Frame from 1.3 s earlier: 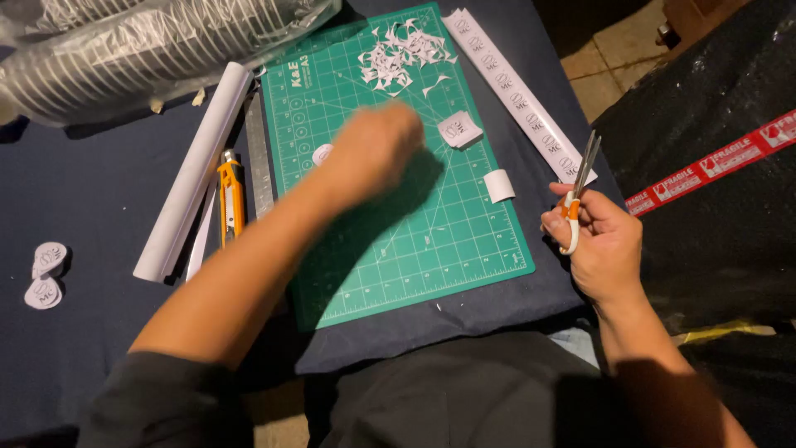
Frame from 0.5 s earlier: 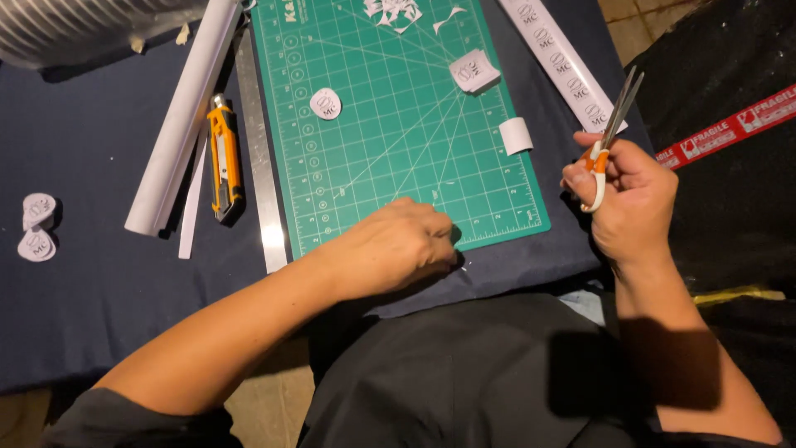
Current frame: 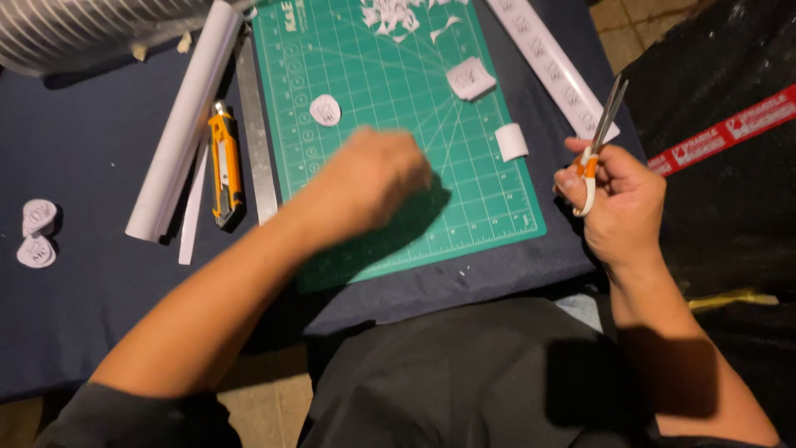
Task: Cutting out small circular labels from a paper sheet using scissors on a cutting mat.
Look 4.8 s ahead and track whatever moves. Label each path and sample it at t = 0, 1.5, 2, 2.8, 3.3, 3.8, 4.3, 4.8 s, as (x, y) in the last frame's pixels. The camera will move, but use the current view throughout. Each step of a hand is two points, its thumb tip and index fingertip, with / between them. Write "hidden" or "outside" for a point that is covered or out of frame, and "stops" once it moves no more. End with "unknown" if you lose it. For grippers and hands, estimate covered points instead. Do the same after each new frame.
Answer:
curled white paper label: (511, 141) (511, 141) (511, 141) (511, 141) (511, 141) (511, 141) (511, 141) (534, 127)
square white MC label: (469, 78) (469, 78) (469, 78) (469, 78) (452, 91) (424, 105) (429, 143) (416, 135)
square white MC label: hidden hidden hidden hidden (465, 99) (446, 99) stops
left hand: (415, 172)/(423, 184) (469, 271)/(453, 277) (395, 5)/(366, 22) outside (449, 96)/(439, 100) (417, 98)/(414, 96) (425, 123)/(423, 102) (517, 126)/(507, 132)

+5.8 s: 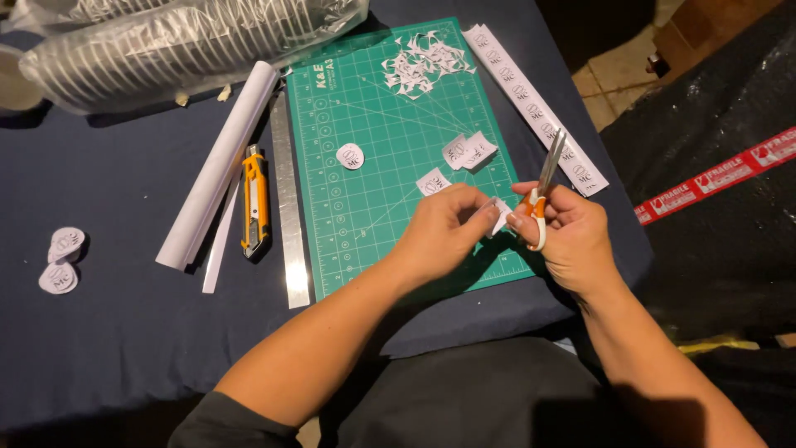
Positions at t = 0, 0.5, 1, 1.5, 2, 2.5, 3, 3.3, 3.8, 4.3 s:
orange and white scissors: (541, 199) (516, 219) (486, 237) (488, 245) (498, 231) (497, 234) (499, 234) stops
curled white paper label: (500, 215) (485, 203) (478, 198) (469, 184) (478, 196) stops
left hand: (493, 215)/(494, 220) (493, 206)/(494, 204) (489, 200)/(493, 200) (473, 187)/(470, 181) (481, 199)/(479, 184) (477, 192)/(468, 187) (482, 196)/(486, 195) (485, 194)/(489, 200) (478, 192)/(485, 205) (484, 191)/(491, 200)
right hand: (508, 217)/(518, 187) (486, 246)/(487, 228) (491, 274)/(472, 254) (472, 275)/(475, 238) (476, 255)/(479, 223) (482, 260)/(481, 233) (490, 257)/(482, 233) (488, 256)/(482, 229) stops

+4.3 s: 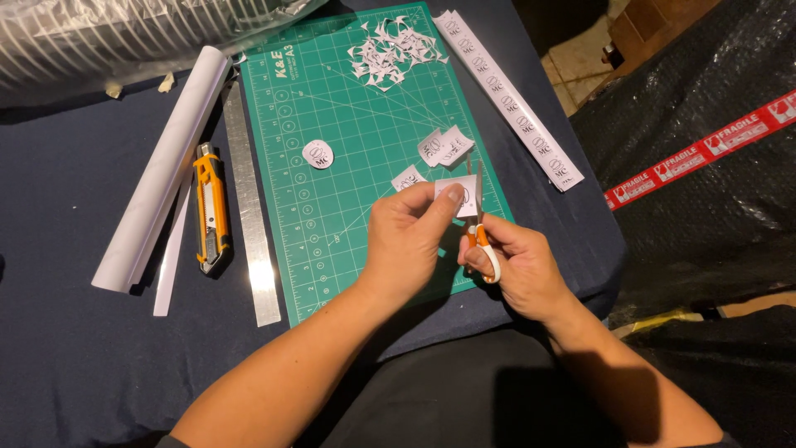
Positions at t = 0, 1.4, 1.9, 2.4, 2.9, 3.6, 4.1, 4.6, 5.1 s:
orange and white scissors: (479, 229) (484, 239) stops
curled white paper label: (456, 195) (460, 203) (460, 205) (456, 209) (449, 209) (449, 210) (452, 209) (455, 201) (458, 203)
left hand: (463, 191)/(470, 199) (458, 200)/(462, 205) (459, 204)/(464, 211) (458, 208)/(459, 220) (459, 209)/(462, 213) (458, 211)/(461, 216) (458, 211)/(460, 214) (465, 204)/(468, 211) (464, 206)/(470, 211)
right hand: (468, 251)/(462, 222) (468, 262)/(462, 232) (471, 265)/(465, 234) (474, 270)/(469, 236) (466, 268)/(462, 234) (464, 268)/(460, 236) (468, 268)/(466, 234) (459, 264)/(456, 238) (467, 261)/(463, 234)

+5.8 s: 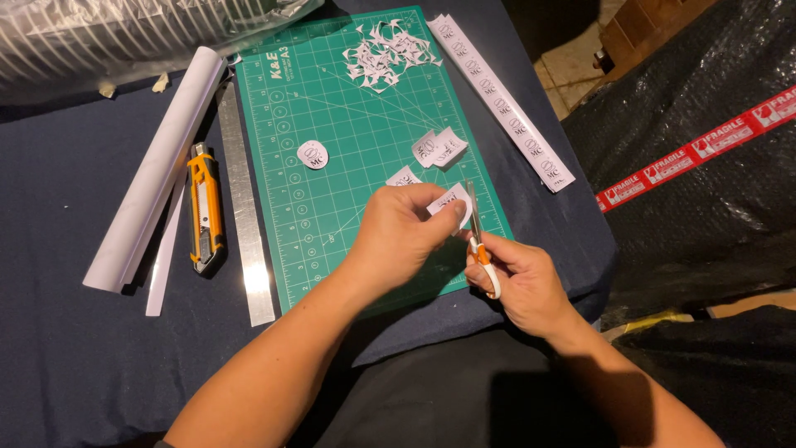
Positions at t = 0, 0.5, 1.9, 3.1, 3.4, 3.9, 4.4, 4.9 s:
left hand: (459, 204)/(464, 211) (459, 211)/(465, 219) (463, 209)/(460, 221) (460, 210)/(461, 223) (458, 211)/(460, 222) (453, 210)/(456, 221) (454, 213)/(457, 224) (460, 224)/(462, 237)

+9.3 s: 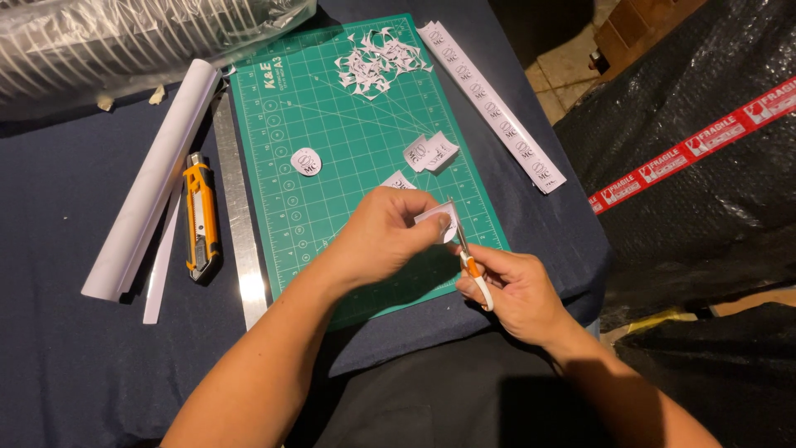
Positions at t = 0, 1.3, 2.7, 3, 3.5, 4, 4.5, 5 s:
left hand: (440, 223)/(445, 236) (454, 213)/(457, 223) (451, 208)/(454, 217) (455, 212)/(458, 223) (456, 216)/(457, 227) (459, 215)/(461, 226) (462, 215)/(464, 224) (458, 219)/(458, 230)

